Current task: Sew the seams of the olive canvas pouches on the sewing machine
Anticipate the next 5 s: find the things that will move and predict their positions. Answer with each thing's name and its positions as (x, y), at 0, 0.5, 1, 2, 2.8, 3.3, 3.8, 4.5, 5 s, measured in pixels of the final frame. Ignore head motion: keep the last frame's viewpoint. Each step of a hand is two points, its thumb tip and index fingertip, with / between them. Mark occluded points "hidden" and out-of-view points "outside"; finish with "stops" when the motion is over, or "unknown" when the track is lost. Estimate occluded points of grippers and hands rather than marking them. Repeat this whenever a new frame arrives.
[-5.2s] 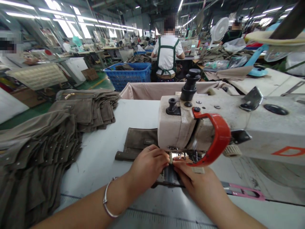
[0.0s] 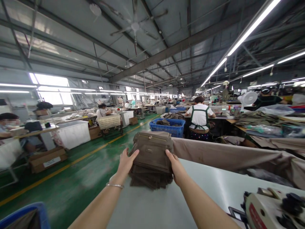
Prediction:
olive canvas zipper pouch: hidden (152, 148) outside outside hidden outside outside outside outside
left hand: (141, 152)/(136, 146) (146, 147)/(148, 147) outside outside unknown

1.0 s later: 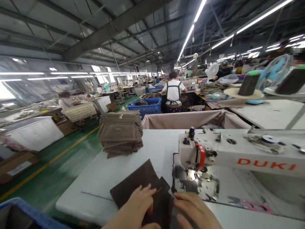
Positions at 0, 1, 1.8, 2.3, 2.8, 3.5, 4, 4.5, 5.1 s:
olive canvas zipper pouch: (143, 194) (153, 207) outside outside (167, 182) (168, 182) (170, 181) (170, 180) (169, 174)
left hand: (151, 216)/(151, 211) (170, 228)/(174, 208) (182, 215)/(176, 207) (173, 200)/(173, 199) unknown

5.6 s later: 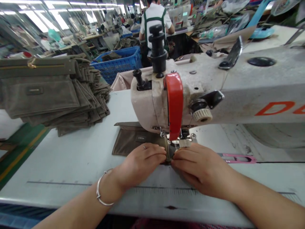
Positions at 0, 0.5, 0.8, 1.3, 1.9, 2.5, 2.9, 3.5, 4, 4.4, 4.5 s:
olive canvas zipper pouch: (142, 141) (142, 141) (141, 141) (140, 141) (140, 141) (139, 135) (139, 127) (130, 136) (138, 176) (149, 182) (151, 181)
left hand: (161, 161)/(168, 159) (161, 161)/(169, 161) (162, 160)/(168, 160) (163, 159)/(167, 159) (162, 162)/(169, 162) (164, 155)/(167, 155) (163, 141)/(166, 142) (157, 140)/(164, 138) (155, 145)/(167, 146) (163, 153)/(170, 146) (159, 151)/(163, 142)
right hand: (180, 168)/(173, 169) (177, 167)/(168, 164) (179, 168)/(169, 165) (180, 168)/(168, 164) (179, 170)/(167, 167) (178, 165)/(165, 156) (175, 154)/(167, 143) (175, 154)/(169, 145) (176, 157)/(165, 147) (176, 157)/(169, 153) (176, 156)/(171, 154)

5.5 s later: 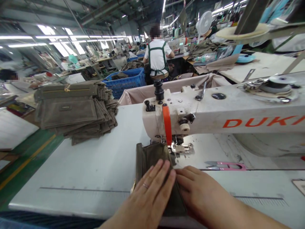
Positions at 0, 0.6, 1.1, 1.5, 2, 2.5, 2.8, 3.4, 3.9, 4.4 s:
olive canvas zipper pouch: (156, 178) (152, 172) (152, 171) (153, 169) (154, 170) (153, 167) (151, 159) (148, 142) (145, 132) (144, 132)
left hand: (158, 207)/(167, 173) (156, 202)/(172, 184) (164, 206)/(172, 199) (164, 199)/(172, 195) (166, 203)/(175, 204) (168, 202)/(173, 205) (166, 188)/(172, 189) (165, 162)/(168, 162) (164, 148)/(165, 148) (162, 146)/(165, 146)
right hand: (175, 195)/(176, 195) (181, 204)/(173, 210) (180, 215)/(174, 212) (183, 214)/(175, 212) (182, 211)/(178, 214) (182, 208)/(173, 203) (178, 196)/(170, 192) (176, 173)/(168, 167) (175, 162)/(169, 154) (175, 161)/(168, 154)

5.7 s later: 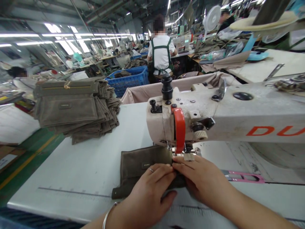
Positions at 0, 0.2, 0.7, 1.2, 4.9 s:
olive canvas zipper pouch: (145, 169) (145, 162) (144, 146) (143, 150) hidden
olive canvas zipper pouch: (65, 103) (65, 103) (65, 103) (65, 103) (54, 102)
left hand: (174, 193)/(180, 176) (172, 181)/(177, 169) (165, 164)/(169, 156) (169, 165)/(172, 161) (66, 125)/(76, 111)
right hand: (185, 173)/(172, 167) (185, 170)/(173, 162) (188, 163)/(181, 158) (180, 166)/(177, 166) unknown

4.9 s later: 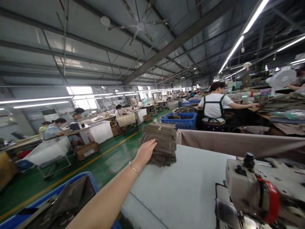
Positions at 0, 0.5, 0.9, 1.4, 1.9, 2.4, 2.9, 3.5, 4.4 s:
olive canvas zipper pouch: (158, 137) (159, 138) (173, 139) outside outside outside outside (213, 219) (215, 216)
left hand: (151, 149)/(158, 143) (158, 142)/(158, 138) (171, 157)/(166, 158) outside outside outside outside (235, 225)/(240, 222) outside/(248, 228)

